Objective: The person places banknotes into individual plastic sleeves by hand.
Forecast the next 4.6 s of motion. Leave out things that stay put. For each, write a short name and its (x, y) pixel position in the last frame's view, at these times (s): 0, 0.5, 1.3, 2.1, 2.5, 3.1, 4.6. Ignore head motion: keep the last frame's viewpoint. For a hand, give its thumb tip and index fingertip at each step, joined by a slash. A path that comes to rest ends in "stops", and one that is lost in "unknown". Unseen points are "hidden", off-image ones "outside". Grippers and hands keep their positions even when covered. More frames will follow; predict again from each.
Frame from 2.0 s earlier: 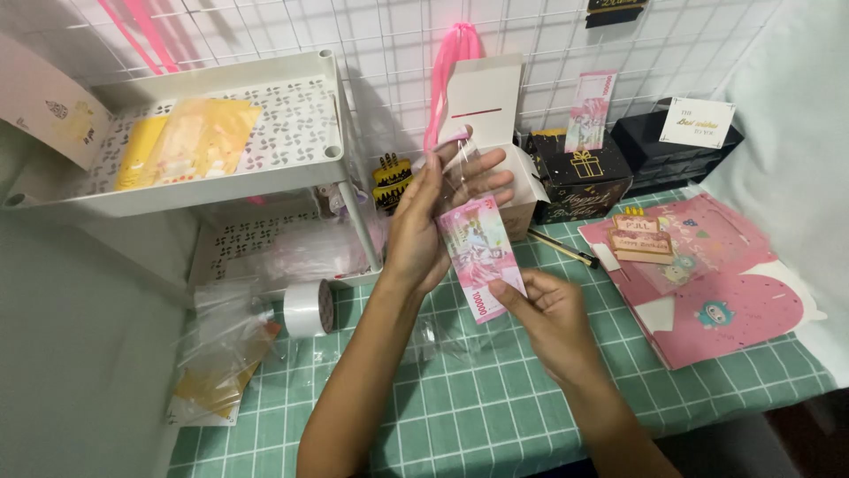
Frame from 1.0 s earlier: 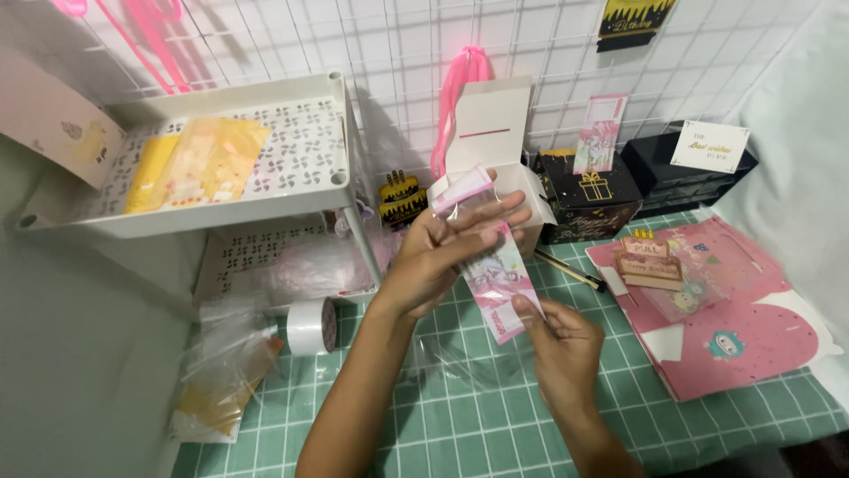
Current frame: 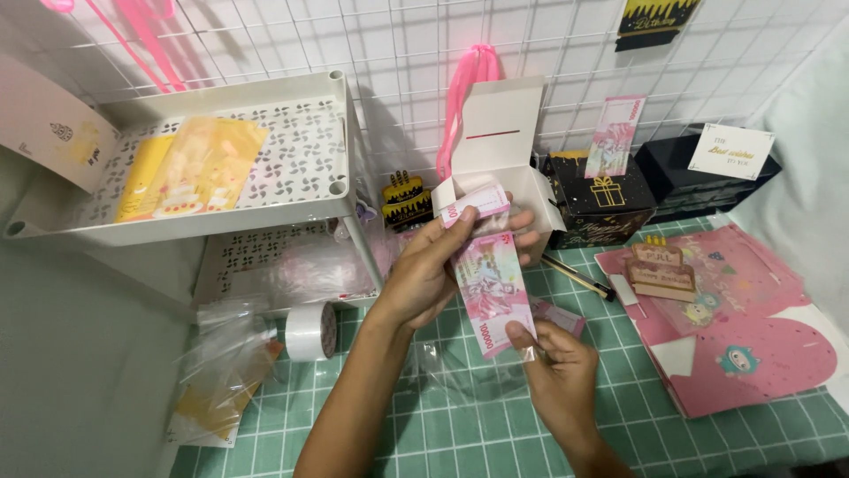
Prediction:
pink banknote: (495, 293) (496, 292) (499, 236) (479, 218) stops
pink banknote: (554, 317) (554, 317) (554, 317) (554, 317) (523, 330) (528, 318) (507, 256)
strip of clear plastic sleeves: (491, 279) (494, 277) (493, 259) (489, 256) (490, 240) (483, 249) (486, 268)
left hand: (474, 213)/(517, 208) (496, 232)/(520, 219) (475, 219)/(487, 261) (492, 252)/(498, 238) (512, 286)/(495, 202) (499, 257)/(503, 215) (467, 325)/(467, 276)
right hand: (510, 328)/(503, 331) (505, 353)/(497, 338) (511, 255)/(509, 262) (531, 289)/(534, 284) (527, 336)/(541, 307) (541, 307)/(548, 307) (521, 247)/(517, 251)

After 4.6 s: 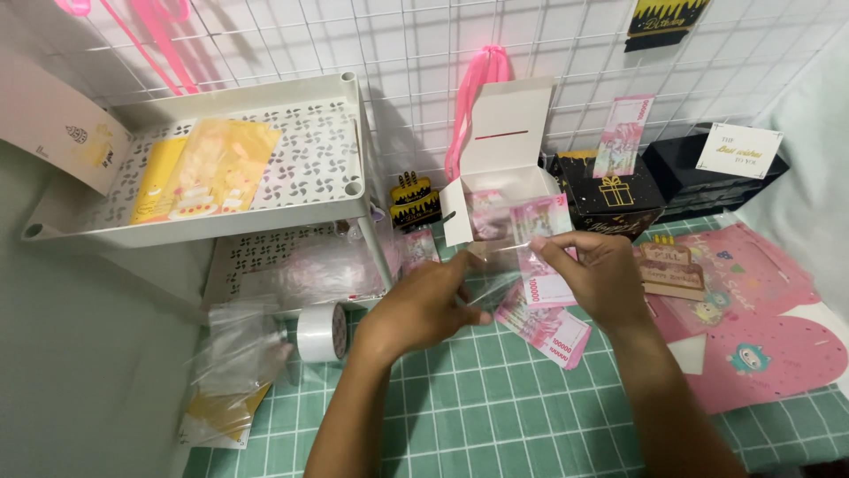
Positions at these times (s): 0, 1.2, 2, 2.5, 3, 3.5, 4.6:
pink banknote: (545, 250) (542, 238) (547, 231) (543, 229) (561, 223) (587, 242) (551, 268)
strip of clear plastic sleeves: (499, 266) (498, 238) (505, 222) (504, 230) (508, 246) (494, 253) (484, 242)
left hand: (481, 322)/(480, 273) (495, 233)/(475, 230) (495, 196)/(494, 190) (490, 228)/(477, 148) (522, 247)/(520, 199) (503, 238)/(495, 181) (492, 230)/(497, 174)
right hand: (534, 243)/(531, 247) (531, 235)/(526, 242) (532, 239)/(528, 244) (522, 229)/(520, 229) (533, 221)/(538, 210) (573, 244)/(563, 183) (525, 235)/(534, 232)

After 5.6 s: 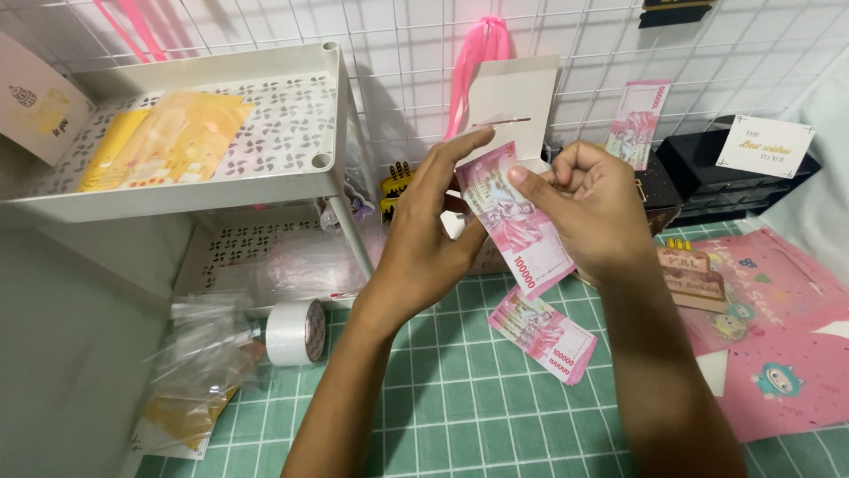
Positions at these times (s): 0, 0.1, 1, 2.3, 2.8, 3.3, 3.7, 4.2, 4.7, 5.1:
pink banknote: (515, 220) (515, 221) (514, 213) (506, 216) (506, 219) (485, 237) (469, 237) (475, 240) (482, 239) (480, 235)
strip of clear plastic sleeves: (480, 206) (479, 206) (468, 207) (471, 214) (474, 206) (467, 218) (457, 219) (464, 222) (465, 226) (471, 224)
left hand: (479, 216)/(493, 135) (485, 213)/(488, 131) (496, 211)/(440, 105) (446, 164)/(418, 159) (443, 152)/(471, 129) (422, 146)/(455, 104) (406, 143)/(447, 108) (421, 143)/(469, 117) (442, 150)/(482, 127) (467, 162)/(495, 134)
right hand: (518, 174)/(561, 186) (513, 186)/(552, 189) (521, 185)/(579, 184) (506, 204)/(500, 201) (504, 205)/(502, 206) (483, 240)/(471, 241) (474, 257)/(456, 251) (479, 261)/(465, 265) (478, 263)/(461, 264) (484, 264)/(468, 256)

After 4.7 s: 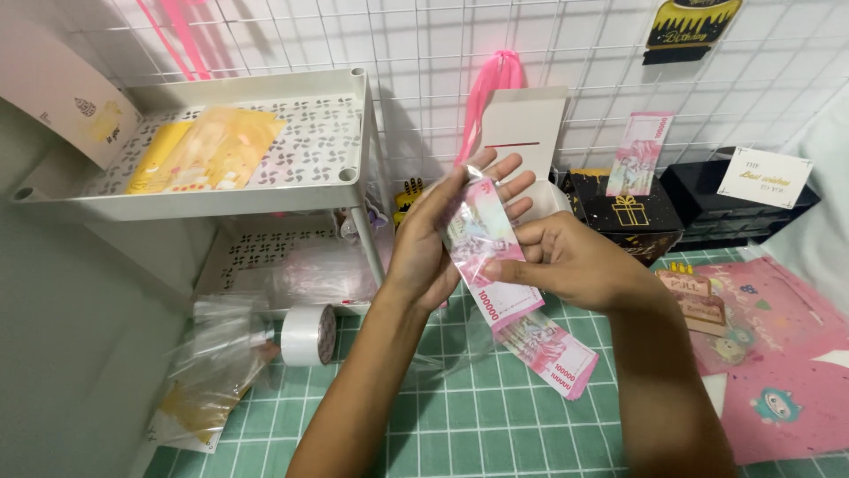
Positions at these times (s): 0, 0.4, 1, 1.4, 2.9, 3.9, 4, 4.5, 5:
pink banknote: (492, 252) (491, 248) (475, 232) (467, 225) (494, 253) (532, 293) (533, 292) (540, 284) (539, 278)
strip of clear plastic sleeves: (478, 239) (483, 238) (470, 228) (461, 222) (482, 240) (530, 281) (531, 281) (538, 277) (537, 276)
left hand: (460, 170)/(495, 150) (481, 181)/(507, 158) (469, 177)/(502, 158) (461, 174)/(492, 151) (434, 163)/(464, 139) (509, 198)/(551, 191) (511, 202)/(553, 194) (523, 208)/(564, 201) (524, 208)/(565, 201)
right hand: (488, 273)/(472, 274) (493, 275)/(479, 267) (481, 262)/(476, 268) (478, 268)/(470, 276) (510, 290)/(498, 284) (547, 328)/(539, 320) (549, 327)/(537, 328) (552, 332)/(548, 329) (544, 336)/(541, 337)

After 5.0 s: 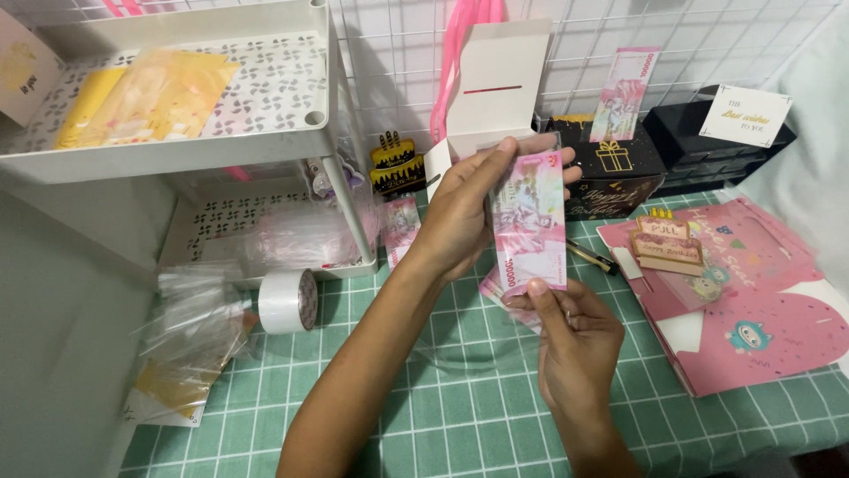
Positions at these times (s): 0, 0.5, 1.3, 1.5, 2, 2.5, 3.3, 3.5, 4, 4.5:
strip of clear plastic sleeves: (528, 220) (527, 220) (529, 221) (526, 218) (527, 221) (531, 218) (534, 221) (535, 220) (541, 226) (541, 234)
left hand: (514, 144)/(557, 137) (507, 144)/(553, 144) (503, 141)/(550, 150) (498, 138)/(547, 148) (527, 161)/(546, 147) (515, 150)/(553, 152) (561, 204)/(546, 141) (556, 188)/(547, 140) (563, 186)/(563, 141) (516, 154)/(547, 167)
right hand: (535, 284)/(532, 285) (536, 303)/(549, 275) (539, 305)/(548, 285) (540, 302)/(541, 294) (538, 304)/(551, 296) (545, 297)/(548, 289) (565, 297)/(565, 284) (562, 289)/(564, 276) (558, 287)/(565, 284) (570, 289)/(576, 287)

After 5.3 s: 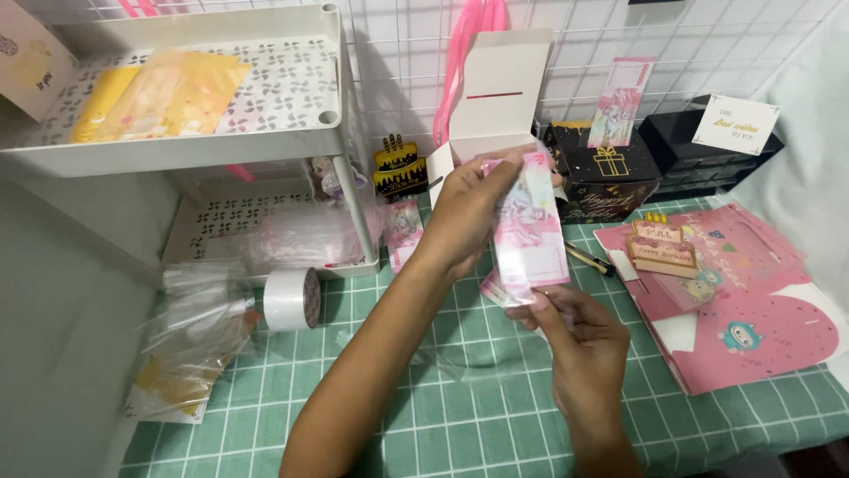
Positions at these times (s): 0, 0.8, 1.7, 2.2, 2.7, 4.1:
pink banknote: (528, 223) (524, 80) (583, 17) (543, 84) (556, 74) (530, 60)
pink banknote: (513, 295) (513, 295) (513, 295) (513, 295) (513, 295) (537, 286)
strip of clear plastic sleeves: (528, 232) (491, 198) (508, 192) (491, 214) (509, 193) (501, 183)
left hand: (520, 160)/(539, 150) (487, 220)/(493, 227) (502, 243)/(486, 225) (482, 253)/(474, 226) (511, 183)/(509, 186) (504, 213)/(507, 87)
right hand: (538, 299)/(543, 296) (535, 120)/(524, 123) (532, 122)/(528, 90) (531, 130)/(517, 116) (535, 188)/(533, 140) (548, 282)/(553, 279)

